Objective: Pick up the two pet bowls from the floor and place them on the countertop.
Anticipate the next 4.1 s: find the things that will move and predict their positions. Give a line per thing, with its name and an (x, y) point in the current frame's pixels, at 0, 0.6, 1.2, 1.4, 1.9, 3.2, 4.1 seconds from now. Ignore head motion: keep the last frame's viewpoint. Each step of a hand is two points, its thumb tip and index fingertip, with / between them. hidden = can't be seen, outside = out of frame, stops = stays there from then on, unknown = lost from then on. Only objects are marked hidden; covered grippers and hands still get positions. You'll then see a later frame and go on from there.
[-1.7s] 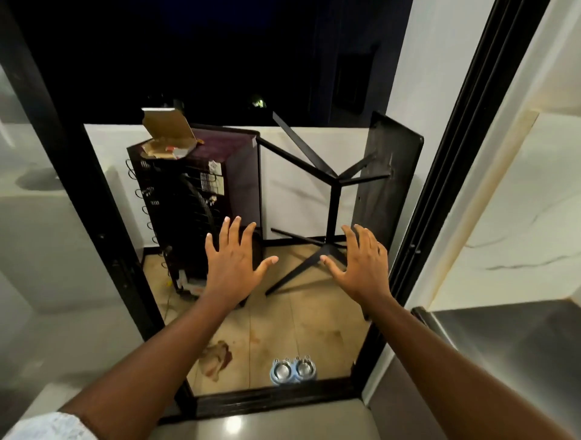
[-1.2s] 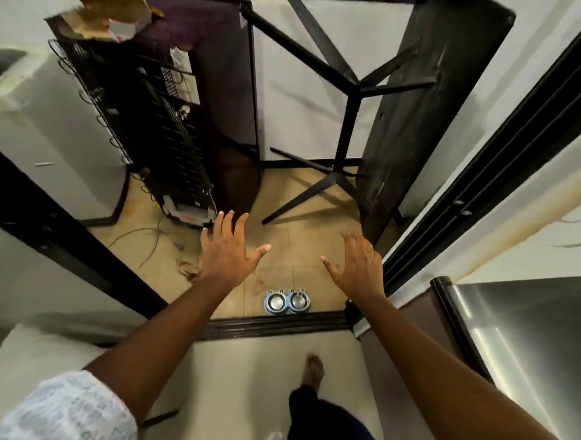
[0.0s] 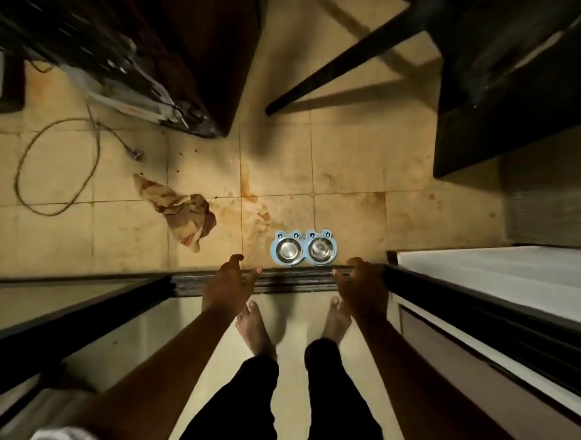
steel pet bowl: (289, 249) (289, 249) (278, 248) (272, 246) (216, 229) hidden hidden
steel pet bowl: (320, 249) (320, 247) (327, 248) (329, 244) (431, 290) hidden hidden
left hand: (260, 265)/(243, 256) (281, 247)/(268, 250) (274, 256)/(269, 256) (259, 254)/(261, 254) (161, 242)/(171, 242) unknown
right hand: (335, 272)/(347, 268) (325, 250)/(338, 247) (340, 250)/(341, 251) (346, 246)/(341, 251) (466, 309)/(467, 303) unknown

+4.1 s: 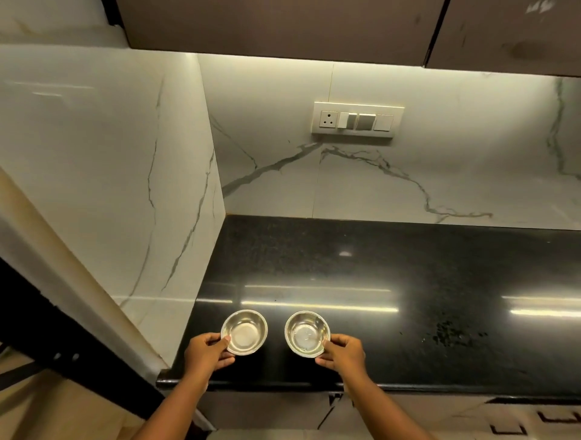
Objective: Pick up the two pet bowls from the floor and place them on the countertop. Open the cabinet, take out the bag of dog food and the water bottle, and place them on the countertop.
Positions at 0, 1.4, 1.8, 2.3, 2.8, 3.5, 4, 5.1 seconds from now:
steel pet bowl: (307, 334) (293, 333) stops
brown cabinet door with paper sheet: (513, 34) (513, 34) (513, 34) outside outside outside outside outside
left hand: (228, 340)/(224, 339) (293, 260)/(287, 249) (384, 150)/(367, 129) (463, 45)/(450, 60) (476, 55)/(463, 65) outside outside unknown
right hand: (322, 345)/(322, 341) (351, 283)/(358, 269) (420, 159)/(440, 132) (489, 76)/(522, 29) (522, 88)/(552, 45) outside outside unknown

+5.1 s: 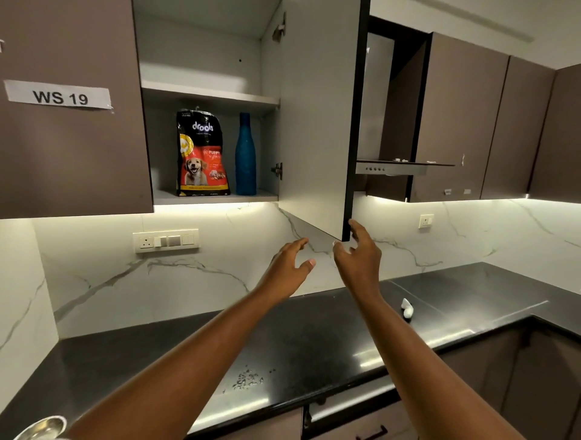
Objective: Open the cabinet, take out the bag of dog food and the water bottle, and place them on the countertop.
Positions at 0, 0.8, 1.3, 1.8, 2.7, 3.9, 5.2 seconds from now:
brown cabinet door with paper sheet: (320, 109) (272, 160) stops
black and red dog food bag: (202, 153) (202, 153) (202, 153) (201, 154) (196, 150) (164, 336) (169, 357)
left hand: (313, 258)/(306, 235) (205, 211)/(196, 197) (185, 190)/(175, 176) (196, 188)/(190, 171) (189, 197)/(176, 170) (148, 378)/(140, 338) (140, 320)/(142, 306)
right hand: (335, 241)/(351, 221) (217, 214)/(231, 198) (211, 189)/(229, 179) (208, 188)/(218, 170) (199, 195)/(215, 172) (156, 377)/(182, 332) (213, 333)/(208, 322)

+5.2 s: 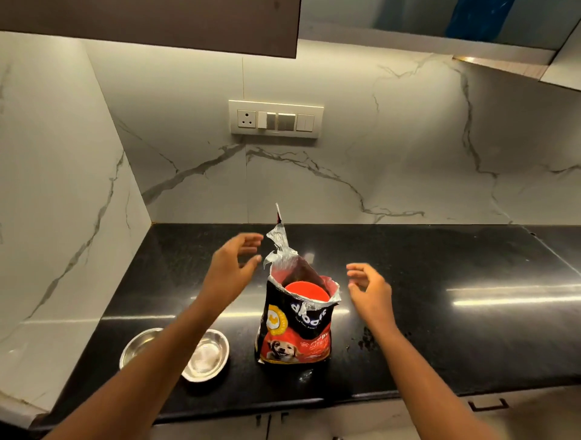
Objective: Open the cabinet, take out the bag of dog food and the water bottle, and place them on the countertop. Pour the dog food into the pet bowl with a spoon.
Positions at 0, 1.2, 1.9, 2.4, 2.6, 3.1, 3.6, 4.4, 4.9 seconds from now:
blue plastic water bottle: (478, 16) (478, 16) outside outside (494, 83) (444, 277) (404, 315) (406, 310) (406, 310)
left hand: (260, 261)/(261, 238) outside outside (413, 79)/(399, 57) (393, 168)/(383, 144) (391, 319)/(384, 281) (378, 345)/(366, 318) (349, 380)/(345, 353) (287, 347)/(265, 321)
right hand: (355, 291)/(347, 272) outside outside (458, 89)/(515, 38) (421, 173)/(470, 127) (400, 320)/(439, 287) (385, 346)/(407, 312) (393, 372)/(396, 359) (315, 274)/(314, 271)

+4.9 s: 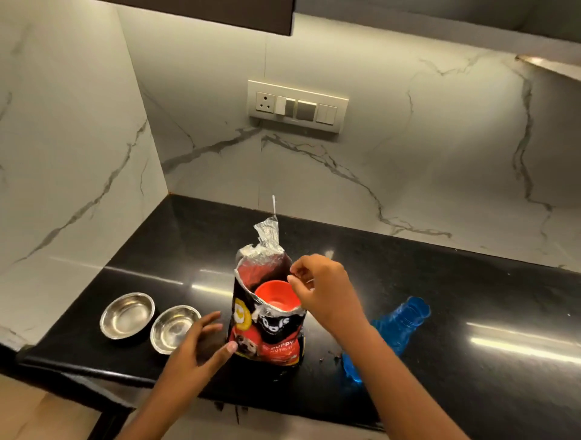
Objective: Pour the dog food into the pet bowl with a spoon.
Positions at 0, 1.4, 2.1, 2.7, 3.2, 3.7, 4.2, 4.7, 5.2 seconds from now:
red plastic scoop bowl: (277, 296) (276, 283) (271, 298) (293, 287) (291, 278) (122, 242) (109, 292) stops
left hand: (237, 345)/(226, 312) (244, 283)/(263, 277) (245, 282)/(255, 268) (247, 279)/(255, 266) (220, 288)/(217, 265) (55, 255)/(62, 239) (69, 299)/(72, 285) (89, 318)/(99, 303) (89, 318)/(99, 303)
right hand: (289, 277)/(289, 274) (266, 292)/(279, 277) (273, 284)/(286, 296) (314, 277)/(309, 284) (315, 270)/(306, 273) (160, 234)/(162, 240) (127, 285)/(130, 286) (104, 304)/(121, 289) (102, 308)/(127, 281)

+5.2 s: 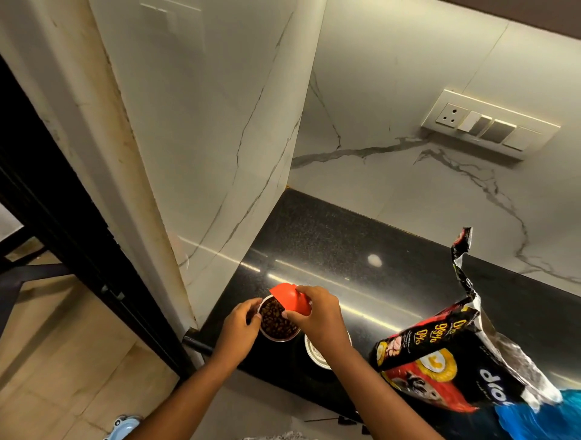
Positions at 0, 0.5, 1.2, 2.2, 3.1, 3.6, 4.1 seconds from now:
black and red dog food bag: (457, 359) (457, 359) (457, 359) (456, 362) (446, 354) stops
red plastic scoop bowl: (290, 300) (292, 297) (354, 280) (509, 346) (486, 353) (494, 356) (494, 356)
left hand: (256, 317)/(260, 301) (258, 319)/(259, 301) (308, 288)/(309, 278) (509, 305)/(505, 303) (536, 286)/(519, 272) outside (549, 399)/outside
right hand: (282, 314)/(297, 288) (284, 314)/(299, 287) (387, 284)/(381, 283) (530, 340)/(523, 325) (498, 328)/(489, 313) outside outside

